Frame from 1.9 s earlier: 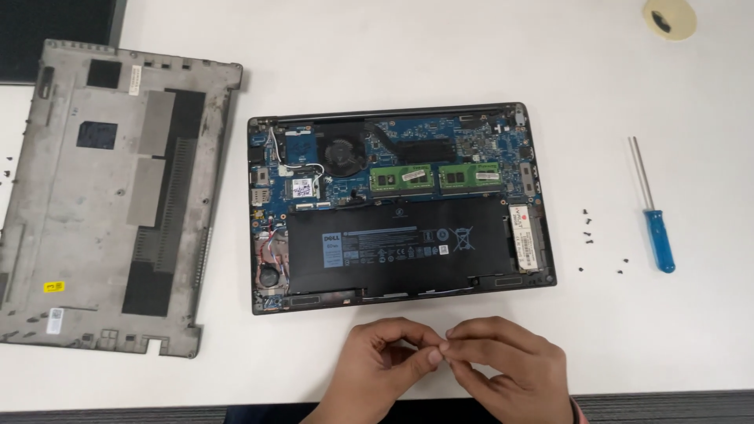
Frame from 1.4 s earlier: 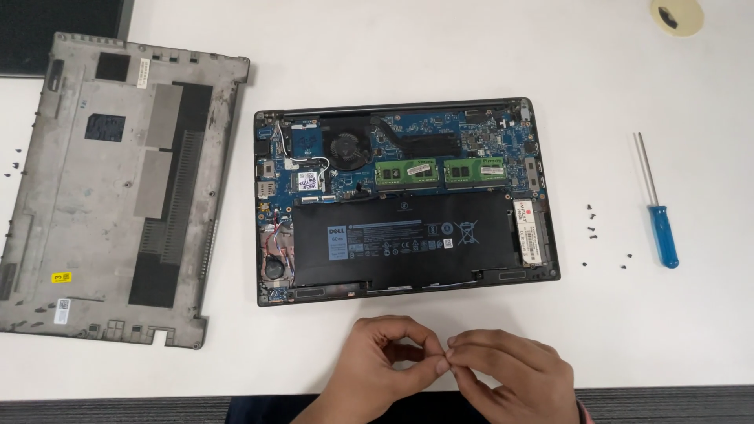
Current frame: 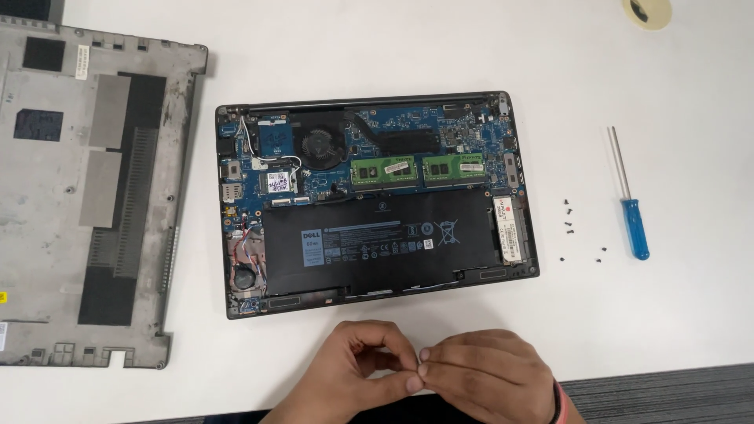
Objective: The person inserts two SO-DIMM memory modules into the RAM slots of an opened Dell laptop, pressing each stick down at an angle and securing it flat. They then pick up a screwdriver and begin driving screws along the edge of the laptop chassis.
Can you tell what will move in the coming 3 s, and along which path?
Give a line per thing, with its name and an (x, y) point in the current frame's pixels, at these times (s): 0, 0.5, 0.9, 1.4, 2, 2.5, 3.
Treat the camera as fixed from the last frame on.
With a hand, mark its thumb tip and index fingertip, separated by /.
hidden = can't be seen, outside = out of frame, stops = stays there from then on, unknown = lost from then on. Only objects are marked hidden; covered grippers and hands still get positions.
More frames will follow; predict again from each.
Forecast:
tiny black screw: (421, 365) (484, 307) (531, 186) (524, 188) (515, 190) (519, 188) hidden
left hand: (419, 381)/(408, 376) (414, 365)/(415, 355) (320, 355)/(313, 346) stops
right hand: (426, 378)/(429, 367) (491, 309)/(495, 303) (542, 188)/(543, 184) (526, 191)/(540, 198) (523, 194)/(523, 189) (526, 190)/(530, 185) (524, 194)/(529, 192)

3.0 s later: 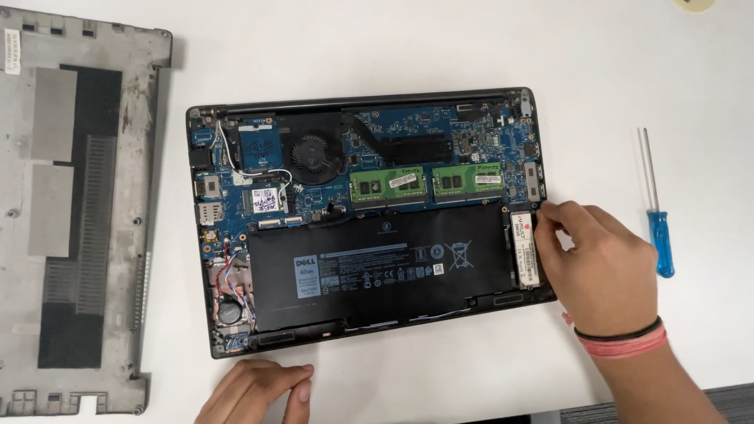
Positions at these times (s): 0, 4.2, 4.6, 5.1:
blue-handled screwdriver: (656, 206) (656, 206) (679, 221) (688, 229)
left hand: (305, 376)/(302, 373) (268, 380)/(260, 385) (279, 382)/(280, 370) (272, 361)/(273, 344)
right hand: (545, 214)/(551, 213) (640, 221)/(635, 204) (687, 259)/(702, 238) outside/(727, 220)

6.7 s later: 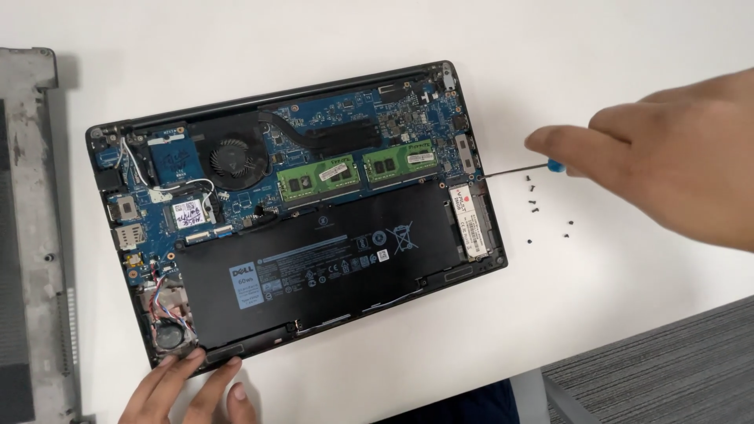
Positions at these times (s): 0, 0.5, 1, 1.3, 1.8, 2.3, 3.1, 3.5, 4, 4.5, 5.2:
blue-handled screwdriver: (544, 166) (527, 158) (553, 150) (546, 155) (539, 158) (537, 161) (533, 150) (521, 146) (531, 140) (532, 144) (527, 150)
left hand: (230, 385)/(228, 366) (236, 375)/(234, 357) (246, 374)/(243, 356) (249, 373)/(245, 354) (251, 372)/(245, 352) (241, 367)/(240, 349) (242, 362)/(242, 346) stops
right hand: (595, 169)/(544, 133) (604, 142)/(552, 144) (573, 162)/(577, 141) (596, 156)/(572, 147) (574, 153)/(612, 145) (562, 164)/(594, 157) (584, 147)/(553, 124) (547, 142)/(563, 118) (533, 122)/(557, 110) (556, 155)/(563, 136) (569, 146)/(551, 136)

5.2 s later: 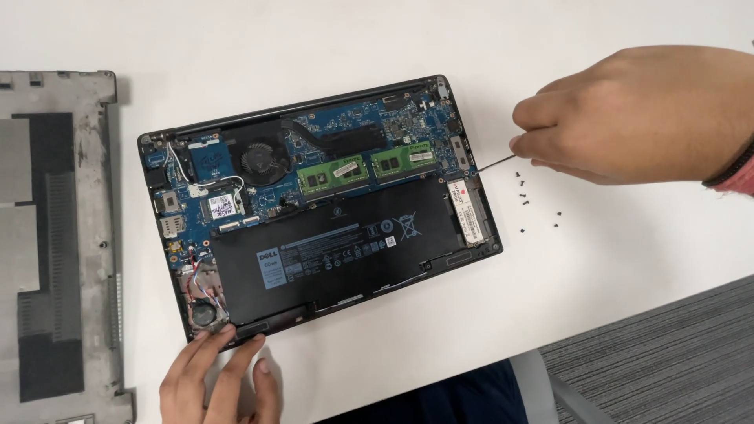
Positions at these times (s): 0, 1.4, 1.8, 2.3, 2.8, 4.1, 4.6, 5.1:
blue-handled screwdriver: (514, 157) (511, 151) (522, 157) (507, 154) (531, 151) (506, 164) stops
right hand: (549, 151)/(534, 144) (528, 147)/(547, 131) (575, 131)/(562, 129) (529, 145)/(573, 129) (563, 143)/(561, 129) (523, 158)/(577, 147) (538, 173)/(546, 155) (527, 175)/(549, 155)

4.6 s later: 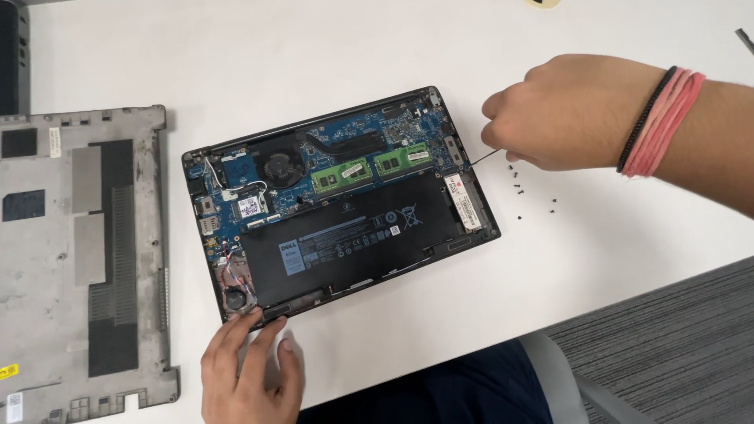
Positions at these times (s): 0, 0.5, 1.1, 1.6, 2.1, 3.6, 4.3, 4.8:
blue-handled screwdriver: (496, 151) (496, 150) (490, 148) (490, 144) (502, 145) (462, 175) (458, 179) (461, 192)
right hand: (520, 156)/(527, 139) (514, 160)/(532, 141) (522, 117)/(531, 120) (491, 129)/(537, 120) (522, 146)/(517, 135) (467, 179)/(472, 168) (467, 176)/(474, 172) (475, 199)/(470, 177)

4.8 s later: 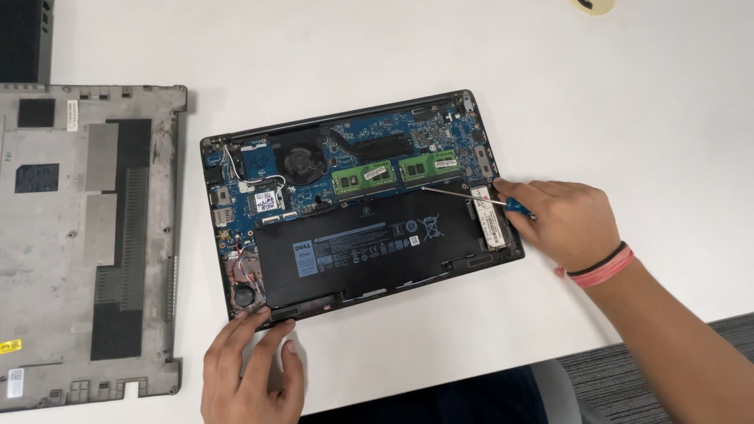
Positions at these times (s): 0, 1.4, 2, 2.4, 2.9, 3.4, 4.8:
blue-handled screwdriver: (490, 201) (481, 166) (479, 174) (478, 177) (480, 179) (478, 179) (606, 175)
right hand: (505, 210)/(501, 186) (499, 184)/(510, 172) (496, 189)/(510, 176) (496, 194)/(510, 177) (498, 189)/(509, 177) (494, 193)/(506, 179) (623, 193)/(618, 170)

